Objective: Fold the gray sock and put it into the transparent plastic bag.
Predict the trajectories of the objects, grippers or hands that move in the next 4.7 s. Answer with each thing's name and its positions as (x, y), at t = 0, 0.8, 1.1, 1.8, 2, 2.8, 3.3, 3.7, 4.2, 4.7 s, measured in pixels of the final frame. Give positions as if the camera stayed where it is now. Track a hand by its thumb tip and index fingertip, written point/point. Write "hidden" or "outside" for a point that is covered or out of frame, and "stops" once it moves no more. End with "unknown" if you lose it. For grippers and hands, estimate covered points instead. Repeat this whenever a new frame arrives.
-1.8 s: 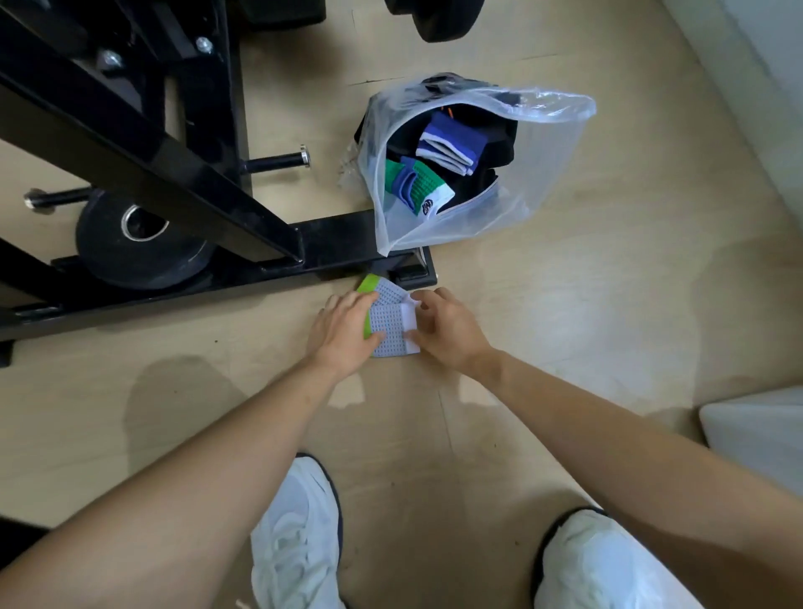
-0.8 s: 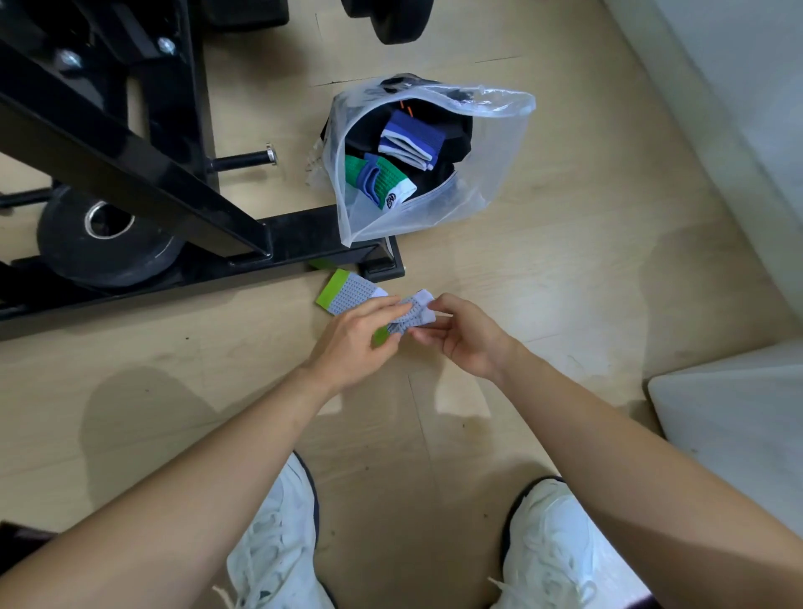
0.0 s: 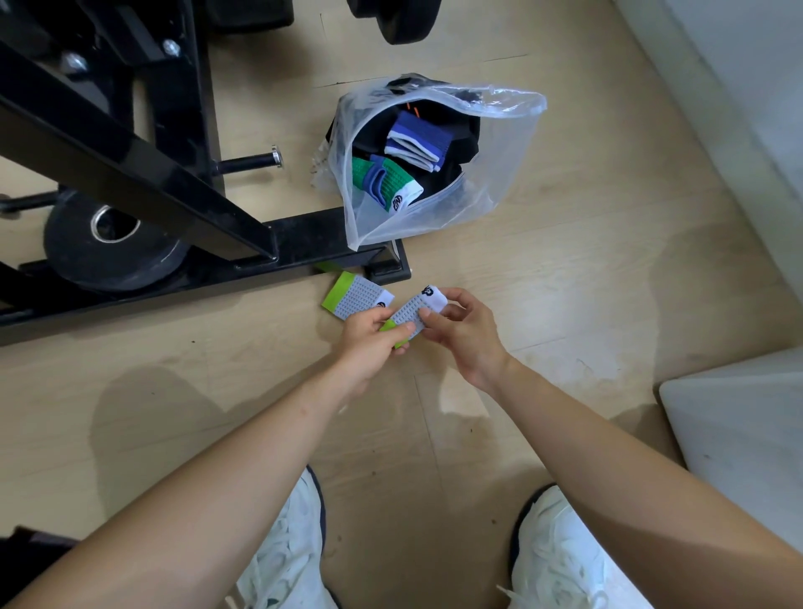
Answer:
gray sock with lime green band: (415, 314) (383, 153) (360, 155) (366, 176) stops
gray sock with lime green band: (356, 298) (356, 298) (356, 298) (356, 298) (356, 298) (394, 324) (391, 326) (391, 331) (398, 329) (446, 189)
transparent plastic bag of clothes: (424, 159) (429, 152) (432, 140) (426, 157) stops
left hand: (412, 325)/(411, 316) (332, 143)/(349, 162) (328, 106)/(341, 119) (322, 220)/(339, 225) (346, 292)/(350, 291) (383, 319)/(376, 308) (382, 298)/(385, 304) (382, 332)/(386, 311) (381, 310)/(379, 288) (364, 189)/(346, 166)
right hand: (421, 313)/(432, 300) (400, 156)/(398, 145) (362, 161)/(360, 155) (420, 214)/(419, 224) (398, 306)/(404, 308) (405, 319)/(411, 307) (416, 334)/(399, 321) (410, 340)/(402, 334) (413, 340)/(398, 320) (454, 218)/(434, 192)

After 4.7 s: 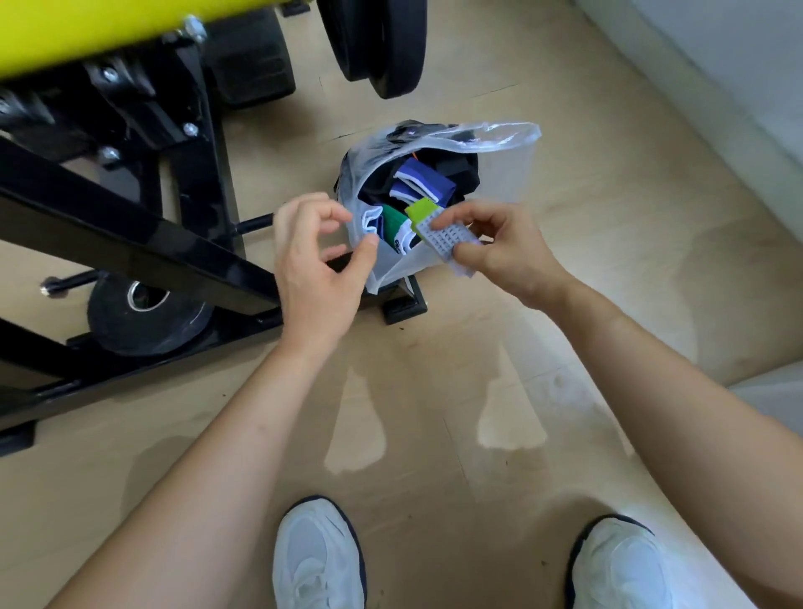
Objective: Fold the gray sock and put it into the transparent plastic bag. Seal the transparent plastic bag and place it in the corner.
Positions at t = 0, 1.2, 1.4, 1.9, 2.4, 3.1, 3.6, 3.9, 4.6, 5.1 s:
transparent plastic bag of clothes: (429, 195) (429, 195) (429, 195) (450, 184) (540, 290) (478, 366) (475, 381) (476, 401) (482, 367) (480, 400)
left hand: (368, 238)/(349, 220) (363, 232)/(361, 197) (391, 274)/(376, 206) (363, 225)/(388, 191) (370, 184)/(409, 140) (271, 261)/(291, 262) (507, 218)/(517, 188) (714, 261)/(694, 245) (528, 237)/(514, 242) (535, 273)/(525, 273)
right hand: (459, 254)/(436, 232) (419, 225)/(418, 228) (499, 170)/(527, 128) (546, 143)/(554, 148) (782, 119)/outside (711, 245)/(734, 259) (690, 244)/(688, 250) (678, 258)/(669, 260) (735, 227)/(748, 232) (572, 266)/(570, 276)

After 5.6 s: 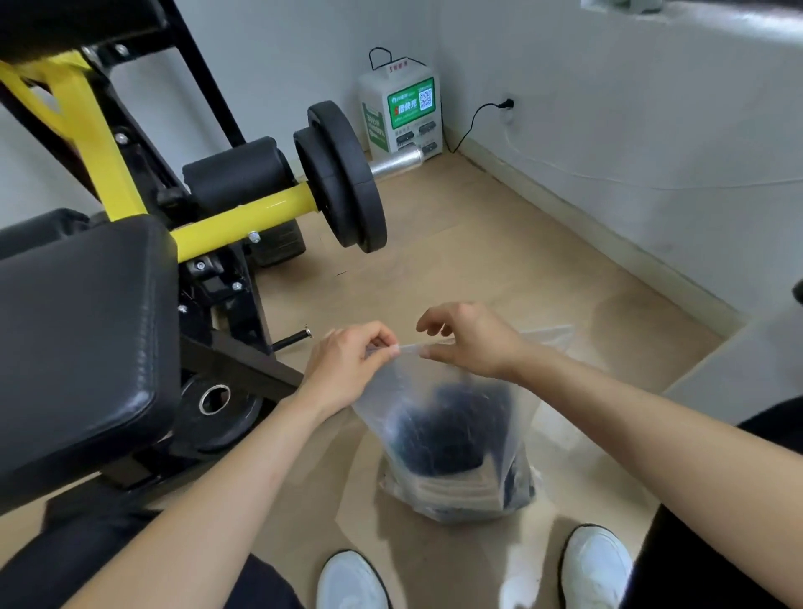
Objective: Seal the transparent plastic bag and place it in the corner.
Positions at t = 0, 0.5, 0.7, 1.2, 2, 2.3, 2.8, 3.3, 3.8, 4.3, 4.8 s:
transparent plastic bag of clothes: (454, 424) (446, 430) (446, 431) (448, 426) (468, 396) (474, 370) (484, 360) (492, 388) (501, 380) (485, 344) (471, 104)
left hand: (396, 347)/(392, 350) (330, 357)/(329, 361) (324, 357)/(324, 360) (338, 367)/(331, 362) (409, 327)/(406, 337) (428, 297)/(427, 301) (493, 337)/(462, 325) (473, 329)/(477, 331) (452, 379)/(449, 394) (424, 324)/(433, 327) (379, 60)/(389, 90)
right hand: (420, 350)/(422, 333) (416, 348)/(419, 352) (419, 345)/(422, 352) (520, 348)/(532, 338) (492, 336)/(496, 313) (462, 321)/(462, 304) (488, 300)/(491, 297) (526, 316)/(530, 321) (528, 327)/(511, 302) (513, 308)/(526, 303) (567, 70)/(594, 62)

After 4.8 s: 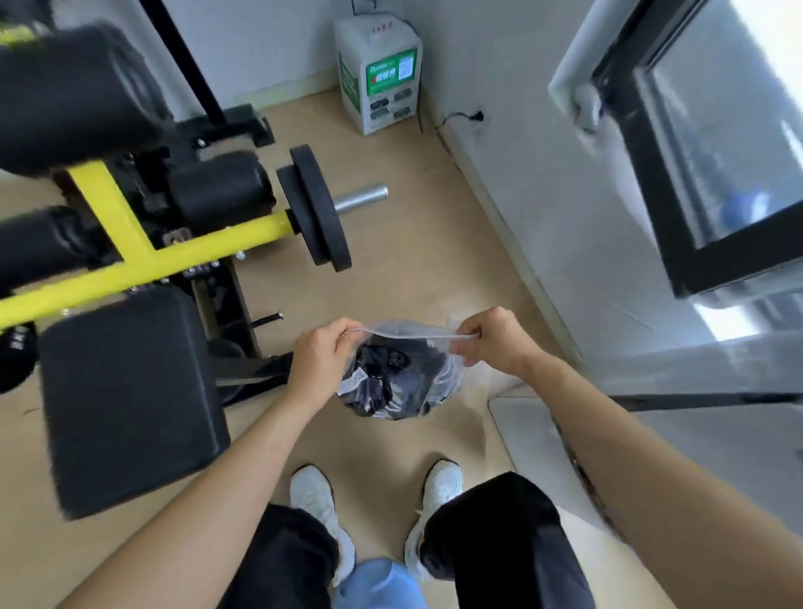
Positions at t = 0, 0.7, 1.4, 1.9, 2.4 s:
transparent plastic bag of clothes: (401, 369) (409, 30) outside outside (283, 35)
left hand: (360, 328)/(363, 333) outside outside outside (236, 11)/(241, 15)
right hand: (452, 349)/(463, 353) outside outside outside (299, 11)/(302, 13)

